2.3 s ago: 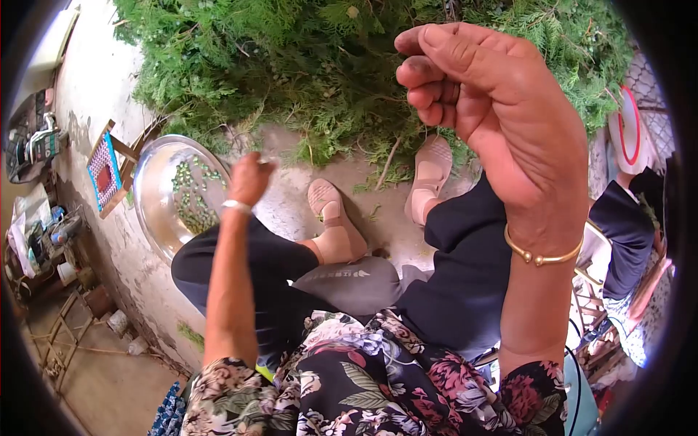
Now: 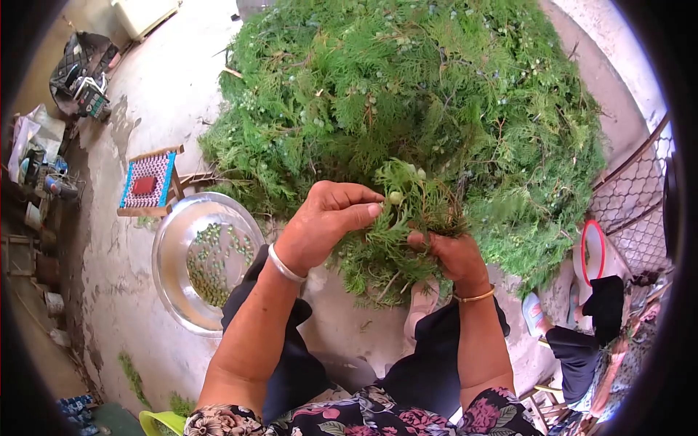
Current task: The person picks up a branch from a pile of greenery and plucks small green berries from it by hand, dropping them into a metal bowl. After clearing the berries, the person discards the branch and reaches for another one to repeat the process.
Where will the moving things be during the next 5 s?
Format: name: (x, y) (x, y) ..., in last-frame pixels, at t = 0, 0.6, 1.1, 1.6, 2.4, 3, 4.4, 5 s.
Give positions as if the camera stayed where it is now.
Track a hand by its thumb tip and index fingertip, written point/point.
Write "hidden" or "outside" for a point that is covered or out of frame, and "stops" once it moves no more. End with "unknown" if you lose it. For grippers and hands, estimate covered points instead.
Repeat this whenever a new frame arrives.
green cypress branch: (412, 216) (409, 221) (421, 228) (418, 240) (423, 236) (400, 238) (406, 238) (396, 243)
handful of small green berries: hidden (373, 206) (329, 198) (320, 188) (304, 173) hidden (297, 185) hidden
left hand: (378, 214)/(379, 207) (381, 213)/(379, 211) (332, 172)/(333, 185) (395, 234)/(384, 237) (297, 154)/(320, 151) (361, 198)/(362, 194) (297, 152)/(305, 163) (362, 203)/(358, 197)
right hand: (404, 249)/(404, 226) (408, 239)/(403, 216) (434, 244)/(429, 225) (420, 260)/(429, 248) (419, 265)/(417, 242) (416, 260)/(413, 238) (418, 259)/(418, 240) (411, 262)/(410, 240)

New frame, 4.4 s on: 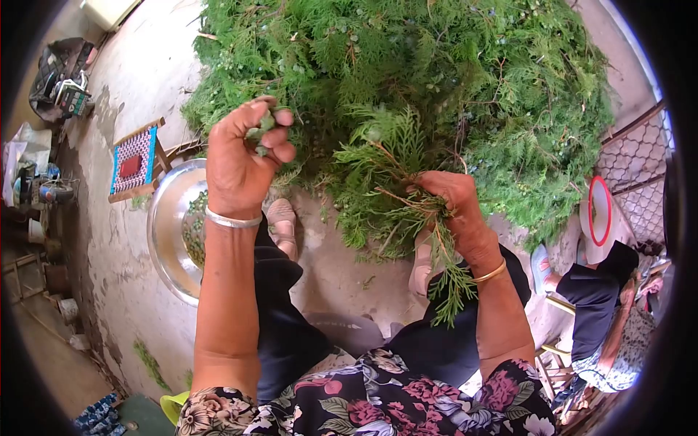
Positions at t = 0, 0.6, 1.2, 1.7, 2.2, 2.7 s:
green cypress branch: (399, 183) (388, 189) (439, 145) (422, 157) (268, 136) (220, 406)
left hand: (258, 93)/(269, 104) (342, 143)/(337, 138) (155, 202)/(143, 196) (393, 227)/(386, 198) (231, 188)/(243, 181) (187, 408)/(185, 404)
right hand: (415, 207)/(413, 185) (408, 211)/(404, 185) (461, 141)/(430, 144) (444, 142)/(397, 148) (442, 158)/(411, 166) (433, 170)/(420, 183)

